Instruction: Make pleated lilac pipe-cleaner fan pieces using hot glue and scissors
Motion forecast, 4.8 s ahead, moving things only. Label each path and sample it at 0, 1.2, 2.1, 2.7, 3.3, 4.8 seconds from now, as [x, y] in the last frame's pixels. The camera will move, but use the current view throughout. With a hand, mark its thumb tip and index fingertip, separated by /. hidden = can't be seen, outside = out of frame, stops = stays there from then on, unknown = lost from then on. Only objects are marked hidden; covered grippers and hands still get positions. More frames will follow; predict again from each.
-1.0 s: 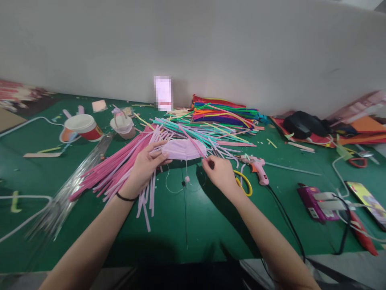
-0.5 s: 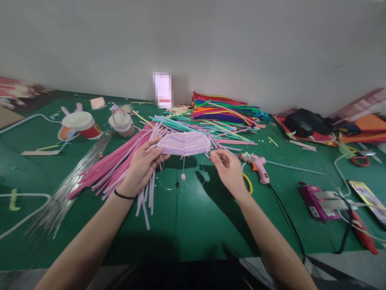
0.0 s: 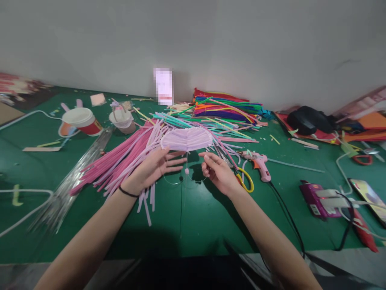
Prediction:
lilac pipe-cleaner fan on a wire frame: [187, 140] [188, 137] [191, 135] [212, 126] [208, 134] [214, 144]
left hand: [174, 149]/[176, 149] [189, 169]/[185, 160] [180, 152]/[188, 157] [199, 175]/[204, 173] [194, 161]/[192, 160] [198, 171]/[194, 172]
right hand: [205, 157]/[200, 156] [190, 173]/[191, 170] [192, 166]/[192, 166] [201, 157]/[200, 158] [198, 160]/[195, 156] [204, 155]/[202, 154]

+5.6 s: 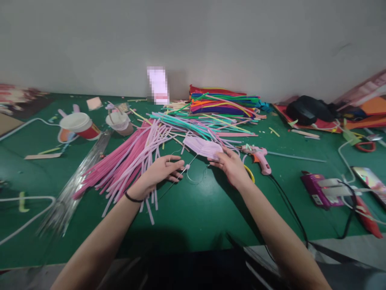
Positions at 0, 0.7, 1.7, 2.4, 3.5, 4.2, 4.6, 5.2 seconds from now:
lilac pipe-cleaner fan on a wire frame: [203, 148] [213, 178] [206, 173] [206, 173] [208, 174] [208, 174] [208, 176] [208, 179]
left hand: [184, 162]/[180, 159] [197, 208]/[177, 174] [193, 211]/[177, 174] [176, 190]/[175, 178] [174, 176]/[174, 177] [174, 176]/[174, 178] [175, 177]/[175, 178] [178, 176]/[179, 176]
right hand: [214, 152]/[216, 148] [227, 195]/[230, 180] [189, 205]/[187, 170] [190, 204]/[186, 169] [178, 176]/[178, 176] [179, 176]/[177, 175] [181, 176]/[179, 175] [184, 174]/[184, 171]

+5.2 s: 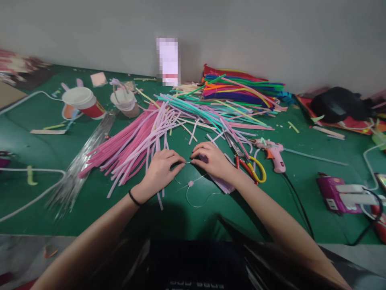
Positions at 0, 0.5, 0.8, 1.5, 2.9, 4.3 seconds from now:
lilac pipe-cleaner fan on a wire frame: [216, 170] [215, 166] [215, 168] [214, 163] [214, 162] [199, 123]
left hand: [184, 165]/[185, 164] [192, 196]/[196, 192] [203, 207]/[203, 203] [194, 193]/[195, 193] [192, 192]/[192, 191] [176, 127]/[175, 130]
right hand: [191, 162]/[192, 160] [209, 187]/[208, 183] [210, 195]/[211, 194] [200, 189]/[201, 188] [206, 185]/[205, 177] [230, 150]/[218, 155]

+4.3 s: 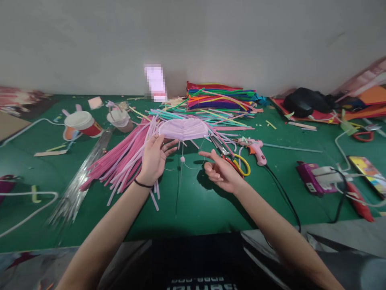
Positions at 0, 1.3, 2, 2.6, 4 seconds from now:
lilac pipe-cleaner fan on a wire frame: [183, 130] [178, 129] [172, 133] [167, 127] [176, 184]
left hand: [165, 135]/[164, 138] [159, 136]/[158, 139] [164, 136]/[168, 141] [165, 139]/[187, 143] [192, 152]/[189, 161]
right hand: [212, 149]/[203, 156] [203, 155]/[201, 166] [203, 155]/[194, 163] [205, 150]/[198, 153] [196, 156]/[193, 153]

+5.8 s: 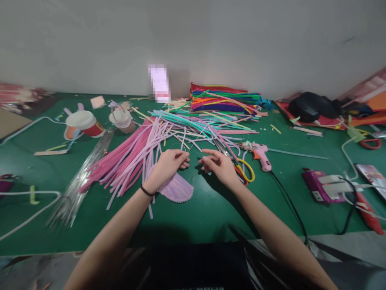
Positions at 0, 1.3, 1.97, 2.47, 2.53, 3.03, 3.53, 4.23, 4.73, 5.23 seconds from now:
lilac pipe-cleaner fan on a wire frame: [174, 186] [199, 205] [198, 203] [199, 171] [200, 171] [205, 162] [225, 140] [208, 175] stops
left hand: [191, 155]/[190, 161] [195, 169]/[193, 169] [192, 167]/[191, 170] [181, 150]/[179, 154] [182, 150]/[179, 155] [179, 146]/[181, 153] [84, 161]/[130, 167] [183, 198]/[175, 174] [179, 195]/[178, 176] [180, 195]/[180, 178]
right hand: [203, 159]/[201, 153] [196, 171]/[193, 169] [199, 164]/[193, 165] [212, 156]/[212, 157] [211, 156]/[211, 157] [215, 147]/[215, 148] [211, 123]/[211, 125] [208, 161]/[204, 156] [184, 176]/[180, 175] [183, 176]/[180, 176]

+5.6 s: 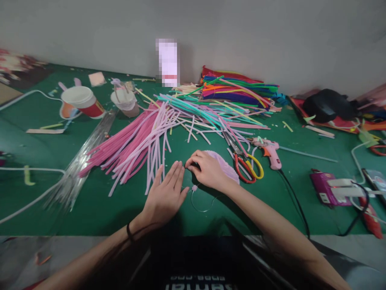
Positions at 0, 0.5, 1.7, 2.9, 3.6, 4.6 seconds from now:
left hand: [187, 187]/[188, 168] [182, 172]/[181, 167] [183, 168]/[183, 167] [193, 161]/[191, 161] [193, 161]/[193, 161] [194, 161]/[193, 157]
right hand: [190, 167]/[186, 168] [190, 167]/[185, 166] [191, 166]/[188, 160] [199, 159]/[195, 155] [199, 158]/[195, 156] [206, 150]/[200, 148]

